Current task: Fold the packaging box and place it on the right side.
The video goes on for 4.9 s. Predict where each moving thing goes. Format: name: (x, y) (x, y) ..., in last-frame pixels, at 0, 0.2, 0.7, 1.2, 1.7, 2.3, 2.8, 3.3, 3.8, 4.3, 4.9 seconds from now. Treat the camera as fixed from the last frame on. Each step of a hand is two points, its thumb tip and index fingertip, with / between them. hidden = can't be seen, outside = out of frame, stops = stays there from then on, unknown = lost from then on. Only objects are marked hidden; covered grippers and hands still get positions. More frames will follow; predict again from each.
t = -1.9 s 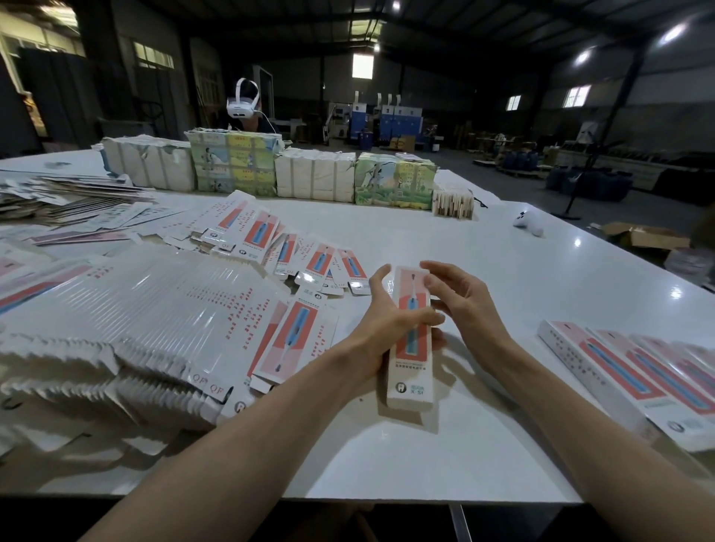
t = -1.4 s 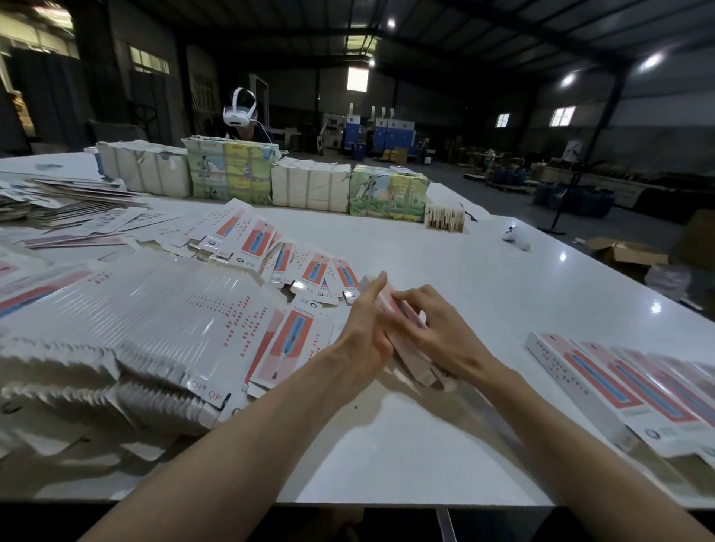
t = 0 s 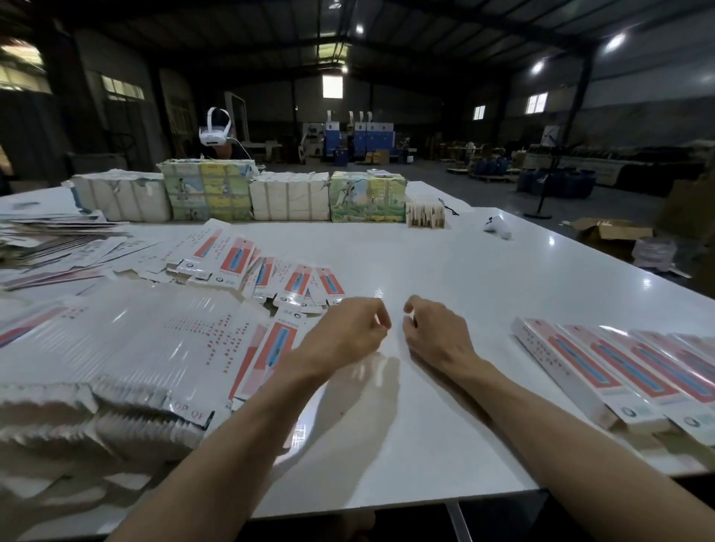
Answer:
white and red pen packaging box: (275, 352) (280, 354) (292, 358) (365, 325) (374, 300) (378, 345) (381, 351) (370, 345) (383, 344) (383, 350) (384, 357)
left hand: (381, 322)/(387, 325) (340, 327)/(300, 324) (306, 394)/(267, 356) (359, 329)/(365, 302) (342, 256)/(288, 222) (345, 280)/(391, 305) (366, 288)/(388, 315) (367, 287)/(390, 314) (362, 274)/(364, 263) (415, 328)/(382, 278) (421, 341)/(399, 290)
right hand: (413, 313)/(411, 311) (412, 317)/(406, 315) (416, 317)/(404, 319) (442, 270)/(416, 287) (404, 293)/(398, 290) (406, 286)/(406, 279) (392, 296)/(388, 291) (385, 290)/(389, 280) (393, 285)/(397, 280) (396, 288)/(391, 288) (414, 291)/(402, 286)

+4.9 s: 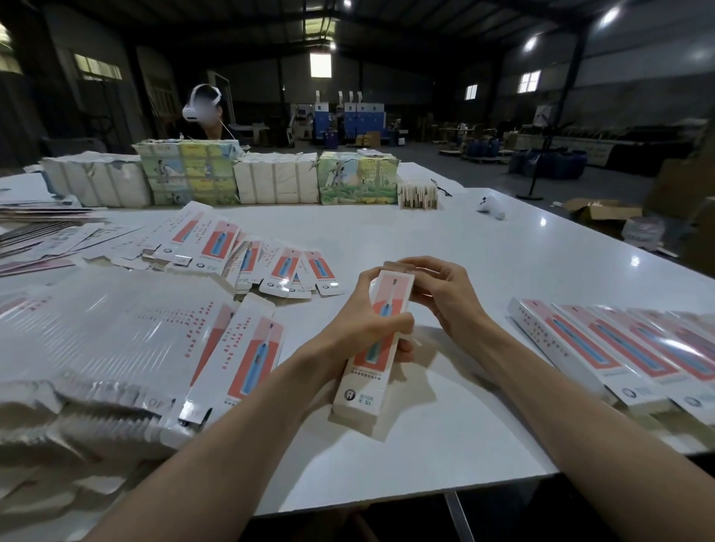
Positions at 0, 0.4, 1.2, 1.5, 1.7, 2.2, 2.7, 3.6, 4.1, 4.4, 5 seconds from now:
white and red pen packaging box: (377, 342) (376, 344) (369, 337) (366, 341) (369, 339) (382, 319) (387, 312) (513, 337) (583, 352) stops
white and red pen packaging box: (241, 363) (241, 363) (241, 363) (241, 363) (241, 363) (241, 363) (241, 363) (241, 363) (241, 363) (273, 390) (330, 338)
left hand: (415, 324)/(392, 273) (416, 328)/(391, 270) (403, 314)/(371, 262) (404, 315)/(374, 264) (405, 310)/(371, 262) (355, 260)/(381, 277) (358, 251)/(385, 276) (393, 330)/(409, 332) (350, 299)/(335, 306) (304, 357)/(250, 341) (346, 308)/(337, 314)
right hand: (407, 273)/(394, 268) (406, 272)/(398, 272) (391, 275)/(384, 268) (393, 277)/(386, 270) (392, 275)/(384, 269) (380, 286)/(371, 281) (366, 297)/(373, 280) (494, 307)/(508, 295) (398, 295)/(398, 300) (397, 298)/(391, 302) (404, 295)/(391, 297)

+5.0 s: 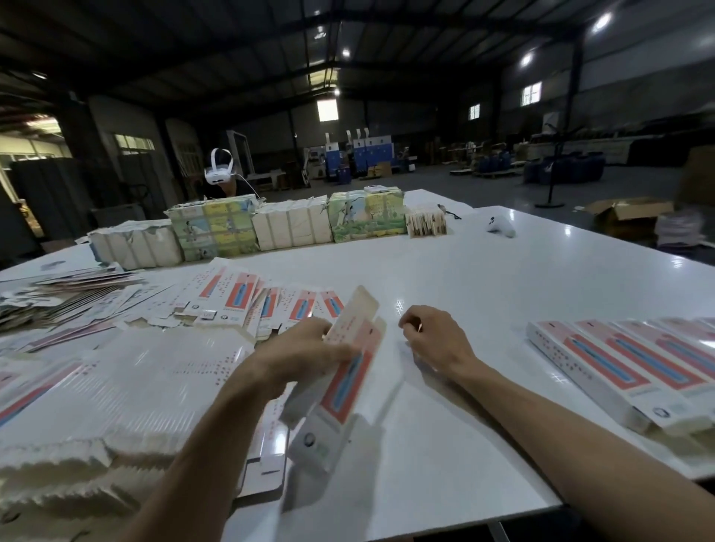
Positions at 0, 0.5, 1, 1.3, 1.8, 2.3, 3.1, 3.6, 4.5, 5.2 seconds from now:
white and red pen packaging box: (337, 378) (398, 352) (394, 358) (390, 359) (392, 353) (391, 359) (391, 371) (392, 372) (385, 365) (393, 353)
left hand: (356, 346)/(349, 352) (397, 318)/(401, 323) (368, 302)/(400, 324) (387, 301)/(414, 327) (370, 304)/(375, 296) (392, 303)/(391, 291) (425, 342)/(399, 303) (425, 344)/(393, 300) (413, 336)/(381, 296) (369, 302)/(388, 312)
right hand: (414, 326)/(402, 329) (433, 291)/(424, 287) (402, 298)/(401, 299) (406, 295)/(397, 293) (396, 296)/(406, 278) (394, 300)/(391, 286) (418, 299)/(403, 296) (414, 296)/(405, 298) (399, 303)/(395, 295) (397, 305)/(390, 299)

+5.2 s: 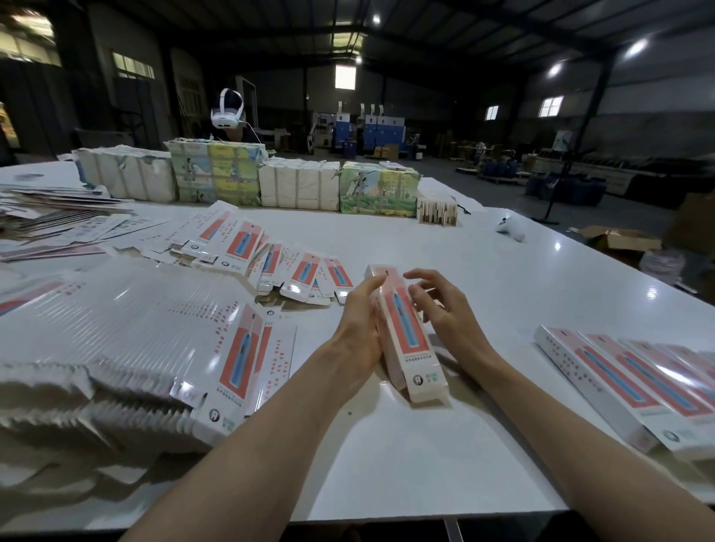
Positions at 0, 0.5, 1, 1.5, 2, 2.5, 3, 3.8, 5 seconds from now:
white and red pen packaging box: (406, 333) (404, 332) (553, 374) (588, 382) (627, 391) stops
white and red pen packaging box: (236, 364) (236, 364) (236, 364) (236, 364) (236, 364) (236, 364) (260, 301) (401, 334) (397, 341)
left hand: (386, 276)/(401, 291) (373, 263)/(406, 282) (417, 333)/(425, 336) (420, 335)/(427, 337) (390, 311)/(392, 309) (275, 351)/(229, 281) (277, 295)/(248, 292) (403, 312)/(405, 316) (381, 282)/(419, 312)
right hand: (414, 285)/(407, 278) (378, 311)/(388, 283) (522, 361)/(532, 340) (499, 322)/(512, 309) (440, 312)/(440, 319) (439, 313)/(434, 320) (437, 313)/(430, 319) (422, 284)/(417, 267) (412, 282)/(419, 270)

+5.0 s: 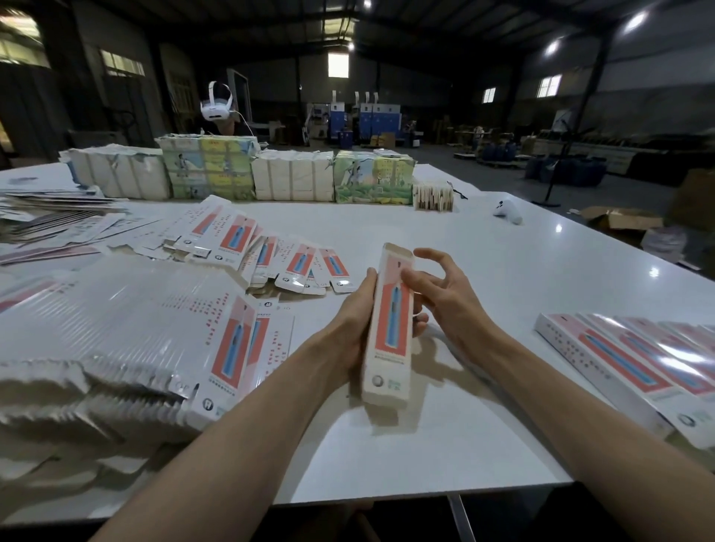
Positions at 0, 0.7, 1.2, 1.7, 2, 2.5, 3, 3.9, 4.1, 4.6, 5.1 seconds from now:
white and red pen packaging box: (390, 326) (392, 334) (395, 339) (397, 342) (396, 344) (398, 345) (397, 346) (392, 333) (397, 326) (406, 313) (540, 347)
left hand: (374, 269)/(413, 298) (426, 316)/(390, 265) (434, 322)/(405, 275) (431, 323)/(403, 268) (432, 326)/(405, 267) (436, 327)/(408, 260) (435, 326)/(408, 262) (420, 306)/(381, 266) (403, 286)/(392, 287) (376, 256)/(401, 275) (409, 321)/(414, 321)
right hand: (405, 268)/(413, 256) (406, 271)/(400, 271) (427, 266)/(417, 262) (426, 264)/(413, 268) (427, 266)/(416, 269) (430, 274)/(415, 273) (429, 277)/(413, 276) (406, 276)/(402, 264) (407, 280)/(405, 263) (381, 309)/(391, 275) (509, 342)/(528, 320)

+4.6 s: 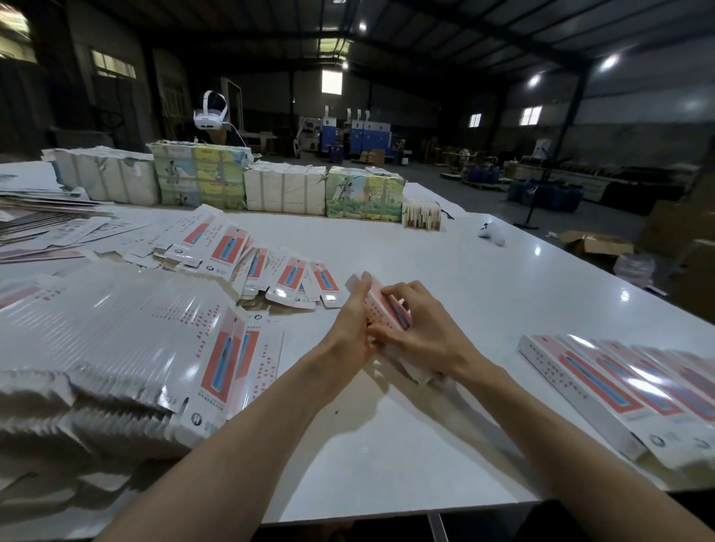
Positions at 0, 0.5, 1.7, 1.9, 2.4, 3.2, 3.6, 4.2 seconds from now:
white and red pen packaging box: (397, 330) (522, 367) (577, 379) stops
white and red pen packaging box: (218, 370) (218, 370) (218, 370) (220, 354) (224, 315) (383, 345) (384, 353) (377, 356)
left hand: (369, 273)/(391, 292) (398, 338)/(403, 338) (344, 299)/(329, 285) (282, 339)/(234, 280) (245, 333)/(203, 282) (391, 305)/(396, 314) (368, 281)/(393, 313) (376, 281)/(400, 318)
right hand: (371, 325)/(381, 292) (493, 361)/(511, 340) (397, 310)/(390, 298) (399, 309)/(390, 303) (400, 314)/(389, 319) (428, 280)/(420, 278) (394, 285)/(391, 262) (397, 279)/(385, 290)

